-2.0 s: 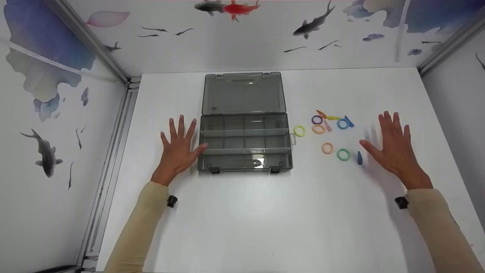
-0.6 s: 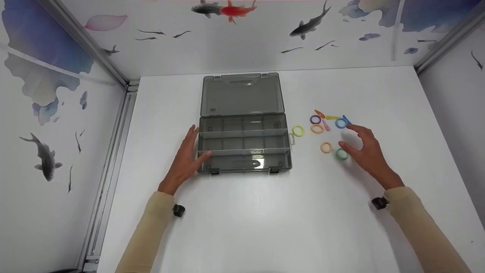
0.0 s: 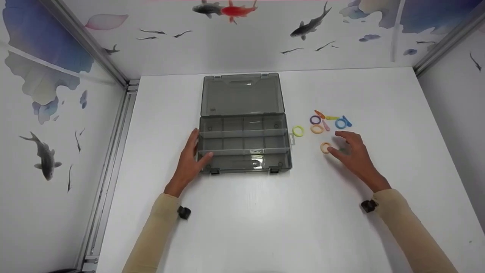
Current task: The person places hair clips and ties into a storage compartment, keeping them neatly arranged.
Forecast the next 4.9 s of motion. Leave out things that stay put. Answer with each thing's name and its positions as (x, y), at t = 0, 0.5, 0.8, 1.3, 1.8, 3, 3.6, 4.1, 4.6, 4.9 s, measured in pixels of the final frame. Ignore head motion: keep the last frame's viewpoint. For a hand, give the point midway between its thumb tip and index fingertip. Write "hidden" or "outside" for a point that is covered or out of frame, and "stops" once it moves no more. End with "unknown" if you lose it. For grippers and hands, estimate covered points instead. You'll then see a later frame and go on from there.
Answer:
orange hair tie: (326, 148) (326, 148) (326, 148) (326, 148) (326, 147) (311, 130) (305, 125) (292, 121) (278, 120) (268, 120)
right hand: (334, 143) (332, 145) (330, 149) (329, 148) (329, 149) (313, 132) (307, 127) (296, 125) (281, 124) (271, 124)

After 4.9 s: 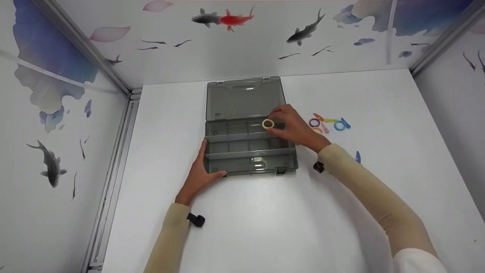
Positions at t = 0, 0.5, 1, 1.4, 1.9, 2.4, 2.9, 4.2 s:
orange hair tie: (268, 124) (256, 124) (245, 126) (240, 128) (236, 128) (234, 132) stops
right hand: (271, 128) (260, 127) (250, 128) (244, 130) (240, 131) (237, 129) (243, 124) (287, 118)

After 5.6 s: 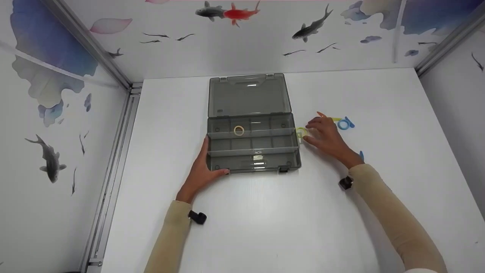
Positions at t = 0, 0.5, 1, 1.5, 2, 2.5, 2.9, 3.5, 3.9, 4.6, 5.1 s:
yellow hair tie: (302, 132) (302, 132) (301, 132) (302, 132) (309, 124) (308, 118) (301, 115) (287, 116) (277, 117) (261, 120) (246, 120)
right hand: (308, 135) (306, 133) (305, 134) (306, 133) (312, 127) (311, 121) (304, 118) (291, 119) (282, 120) (265, 122) (251, 123)

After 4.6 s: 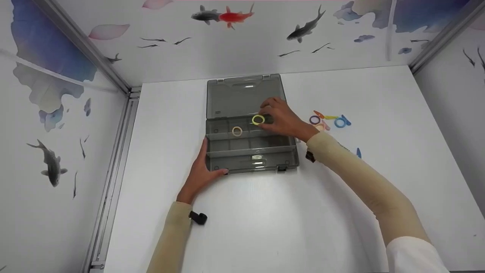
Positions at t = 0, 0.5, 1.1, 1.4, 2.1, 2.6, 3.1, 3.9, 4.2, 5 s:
yellow hair tie: (258, 120) (243, 121) (232, 124) (227, 124) (219, 125) (226, 130) stops
right hand: (263, 122) (249, 124) (238, 125) (233, 126) (224, 126) (231, 123) (247, 120) (266, 123) (274, 125) (300, 125)

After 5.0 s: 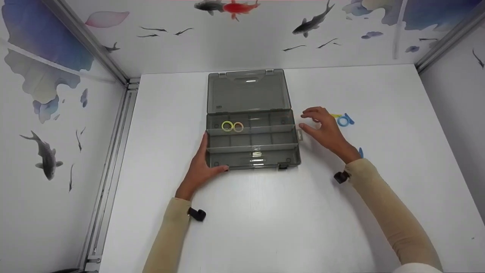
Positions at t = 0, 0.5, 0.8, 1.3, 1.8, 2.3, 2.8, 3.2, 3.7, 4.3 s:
green hair tie: (344, 152) (344, 152) (344, 152) (344, 152) (344, 152) (344, 151) (345, 151) (346, 151) (348, 143) (339, 132)
right hand: (303, 122) (318, 126) (327, 131) (338, 140) (345, 149) (346, 153) (345, 153) (347, 152) (348, 144) (340, 133)

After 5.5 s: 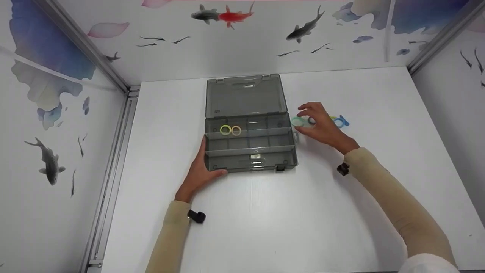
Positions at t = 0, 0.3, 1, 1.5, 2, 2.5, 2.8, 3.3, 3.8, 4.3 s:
green hair tie: (298, 121) (289, 119) (273, 120) (263, 120) (257, 121) (252, 120) (249, 121) (251, 126) stops
right hand: (299, 124) (291, 123) (276, 122) (266, 123) (260, 123) (255, 123) (253, 123) (253, 124) (263, 120) (273, 119)

